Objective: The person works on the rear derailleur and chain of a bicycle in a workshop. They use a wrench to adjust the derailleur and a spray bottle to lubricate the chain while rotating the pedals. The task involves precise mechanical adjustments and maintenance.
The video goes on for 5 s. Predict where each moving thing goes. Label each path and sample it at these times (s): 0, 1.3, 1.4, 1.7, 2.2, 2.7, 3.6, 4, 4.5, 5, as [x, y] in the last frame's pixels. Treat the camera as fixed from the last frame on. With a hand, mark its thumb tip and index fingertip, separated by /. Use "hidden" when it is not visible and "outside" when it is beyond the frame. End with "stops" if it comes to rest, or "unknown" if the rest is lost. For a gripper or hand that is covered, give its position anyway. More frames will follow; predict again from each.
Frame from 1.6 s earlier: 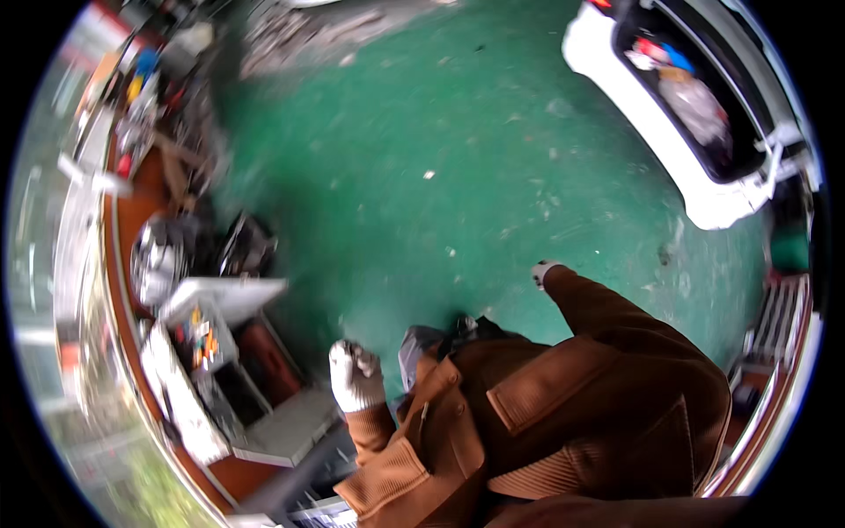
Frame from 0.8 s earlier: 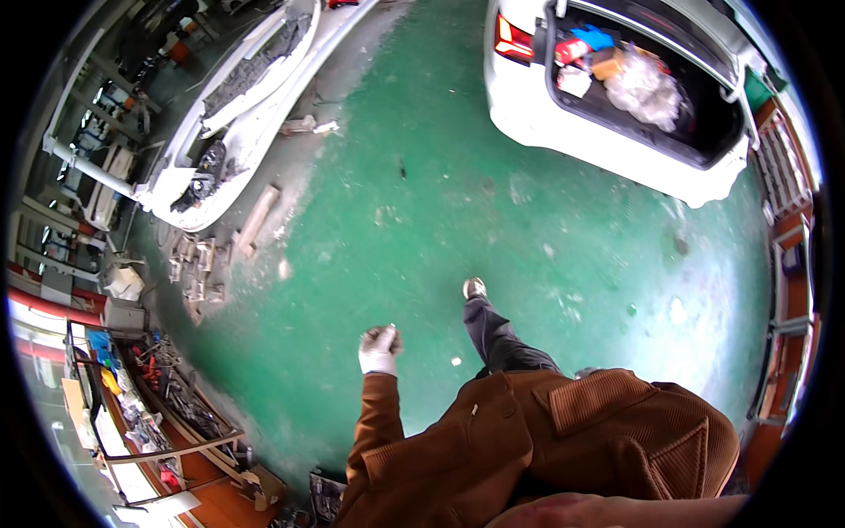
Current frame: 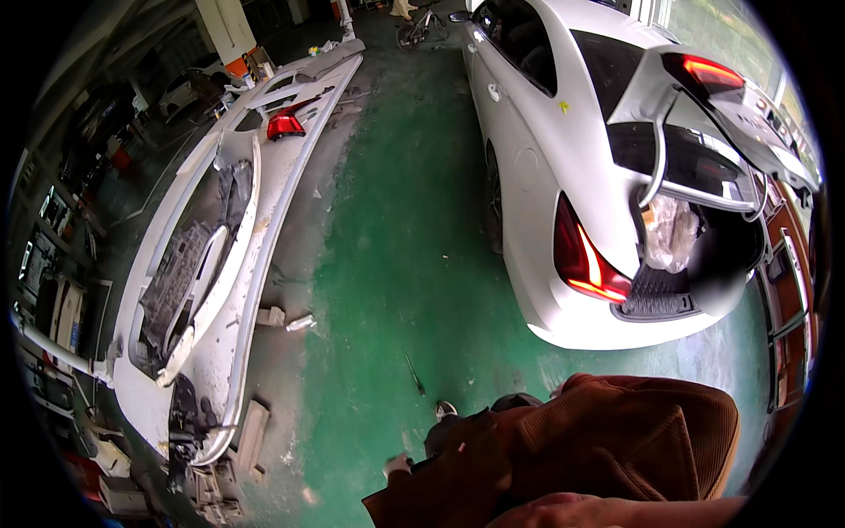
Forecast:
left hand: [402, 450]/[398, 450] [341, 171]/[330, 175] [356, 194]/[345, 200] [496, 203]/[496, 216] [487, 250]/[487, 260] [497, 350]/[496, 363] outside outside outside outside
right hand: [553, 395]/[557, 394] [376, 132]/[378, 136] [364, 135]/[366, 138] [336, 164]/[338, 164] [385, 245]/[381, 251] [351, 299]/[351, 299] [307, 503]/[308, 495] outside unknown

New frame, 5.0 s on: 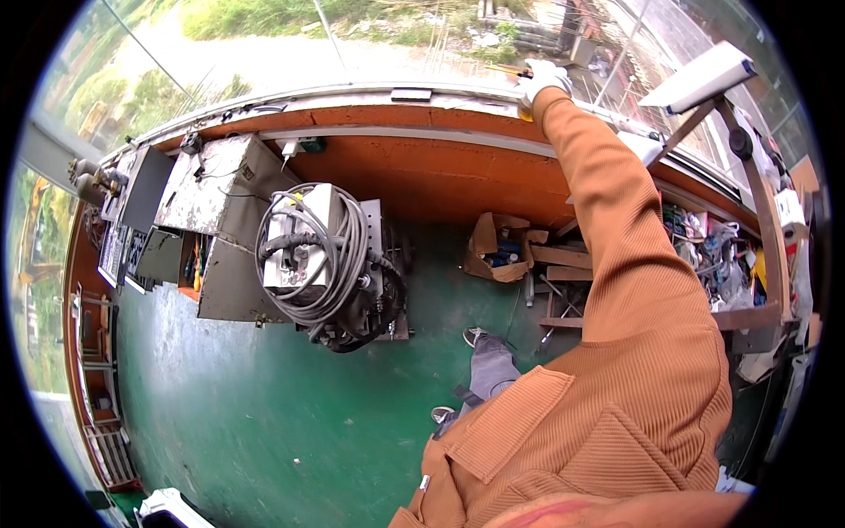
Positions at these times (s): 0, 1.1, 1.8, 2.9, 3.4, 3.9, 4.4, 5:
oil spray bottle with yellow nozzle: [526, 95] [353, 505] outside hidden hidden hidden hidden hidden
left hand: [383, 464]/[385, 464] outside outside unknown
right hand: [524, 75]/[529, 65] [335, 500]/[331, 495] outside unknown

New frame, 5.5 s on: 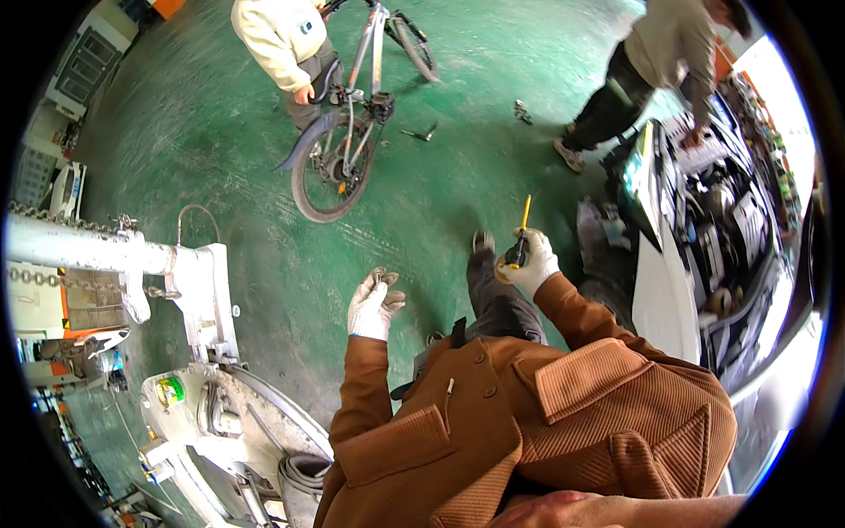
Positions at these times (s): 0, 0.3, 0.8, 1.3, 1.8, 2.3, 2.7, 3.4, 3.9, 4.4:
oil spray bottle with yellow nozzle: [514, 259] [467, 133] [448, 105] [450, 115] stops
ratchet wrench with black-handled extension: [421, 136] [421, 136] [421, 136] [421, 136] [412, 138] [417, 137] [416, 138] [421, 134] [436, 144] [448, 145]
small metal hex bit socket: [380, 277] [369, 208] [388, 134] [362, 110] [364, 106] [360, 105] [359, 106] [366, 128] [370, 137] [376, 130]
short silver socket: hidden [398, 126] [398, 126] [398, 126] [398, 130] hidden hidden [408, 128] [429, 142] [442, 143]
left hand: [378, 283]/[380, 270] [368, 209]/[368, 206] [389, 133]/[391, 134] [365, 111]/[360, 109] [359, 109]/[361, 109] [356, 107]/[356, 108] [357, 108]/[355, 107] [362, 131]/[363, 129] [368, 139]/[368, 138] [374, 133]/[374, 132]
right hand: [502, 267]/[520, 231] [462, 145]/[468, 126] [451, 115]/[454, 104] [451, 118]/[456, 116] [420, 148]/[422, 143] [425, 146]/[423, 140] [425, 148]/[424, 141] [426, 144]/[429, 140] [437, 150]/[436, 152] [444, 147]/[446, 148]

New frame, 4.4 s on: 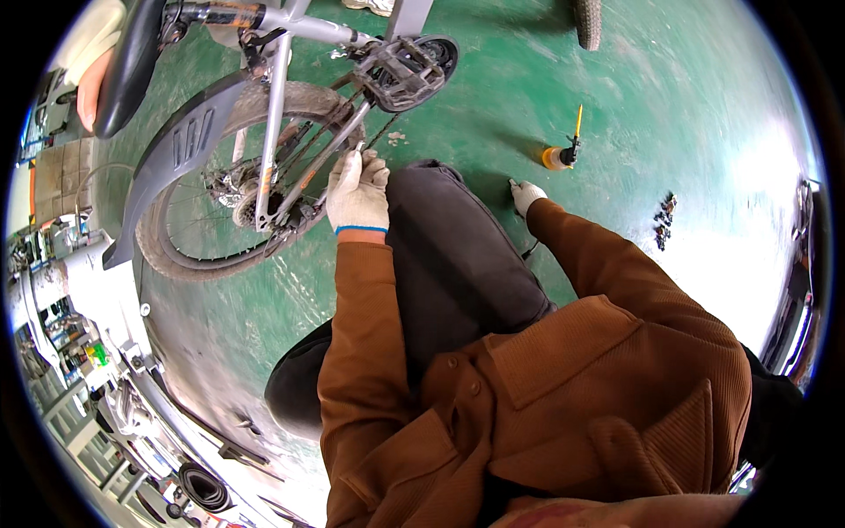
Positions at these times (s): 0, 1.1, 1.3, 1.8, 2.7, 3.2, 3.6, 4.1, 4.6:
ratchet wrench with black-handled extension: [519, 201] [342, 167] [327, 169] [322, 168] [302, 162] [316, 225] [330, 230] [298, 172] [266, 157]
small metal hex bit socket: [359, 147] [349, 130] [326, 131] [320, 133] [281, 121] [359, 121] [343, 85] [339, 66] [352, 56]
short silver socket: [512, 182] [501, 157] stops
left hand: [349, 155]/[353, 152] [353, 141]/[339, 121] [333, 138]/[310, 116] [319, 139]/[312, 115] [289, 137]/[270, 109] [334, 219]/[318, 194] [337, 230]/[314, 202] [294, 186]/[315, 179] [290, 164]/[316, 160]
right hand: [512, 190]/[515, 189] [390, 156]/[393, 143] [364, 161]/[363, 146] [356, 154]/[353, 140] [318, 147]/[310, 129] [331, 119]/[316, 133] [316, 106]/[313, 133] [307, 97]/[301, 108] [313, 101]/[316, 112]

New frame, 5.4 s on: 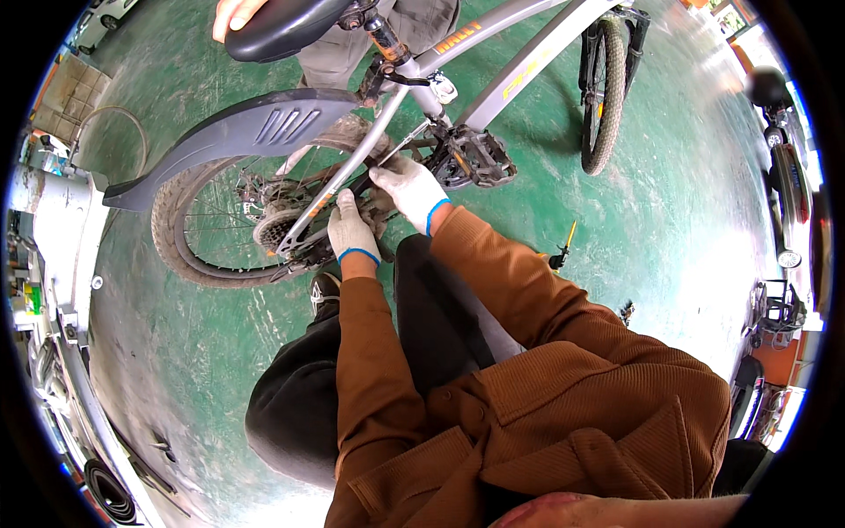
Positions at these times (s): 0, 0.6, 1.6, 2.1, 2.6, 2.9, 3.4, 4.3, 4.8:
ratchet wrench with black-handled extension: [362, 183] [364, 181] [370, 175] [368, 174] [375, 172] [370, 175] [367, 180] stops
left hand: [340, 192]/[358, 209] [337, 191]/[361, 204] [341, 182]/[363, 197] [336, 182]/[363, 199] [344, 183]/[365, 192] [359, 189]/[365, 192] [339, 182]/[360, 197] [352, 186]/[367, 206] [346, 188]/[358, 200]
right hand: [373, 173]/[372, 169] [436, 130]/[439, 113] [446, 146]/[455, 113] [446, 148]/[447, 100] [448, 144]/[438, 109] [449, 144]/[446, 115] [444, 145]/[448, 119] stops

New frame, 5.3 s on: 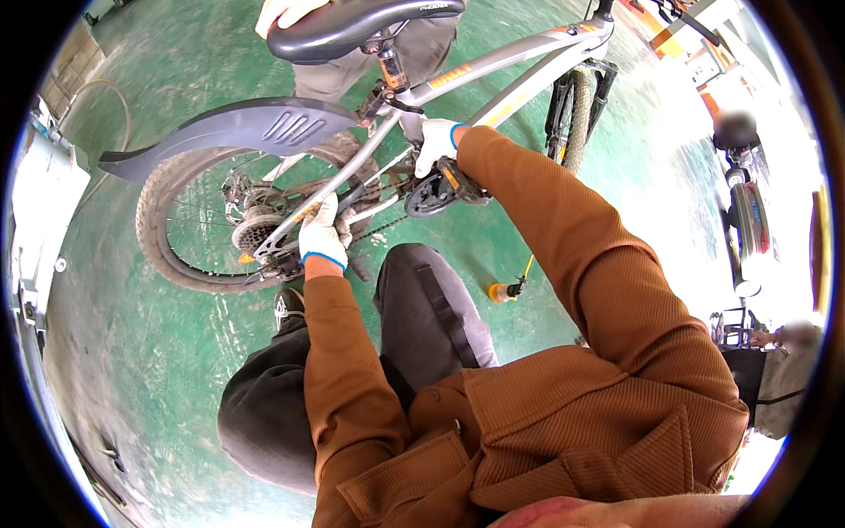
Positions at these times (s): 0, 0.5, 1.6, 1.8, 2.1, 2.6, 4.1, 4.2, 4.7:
ratchet wrench with black-handled extension: [353, 198] [353, 197] [355, 230] [364, 261] hidden hidden [395, 295] stops
small metal hex bit socket: [408, 150] [408, 150] [415, 204] [402, 229] hidden hidden hidden hidden [418, 274]
left hand: [331, 195]/[330, 197] [332, 192]/[332, 194] [334, 220]/[340, 232] [353, 255]/[353, 259] [358, 299]/[349, 298] [406, 168]/[403, 153] [412, 154]/[409, 161] [409, 153]/[407, 159] [401, 143]/[388, 162]
right hand: [421, 174]/[430, 150] [423, 172]/[426, 144] [422, 173]/[416, 143] [428, 180]/[428, 165] [412, 174]/[413, 156] [405, 168]/[404, 141] [418, 159]/[415, 148] stops

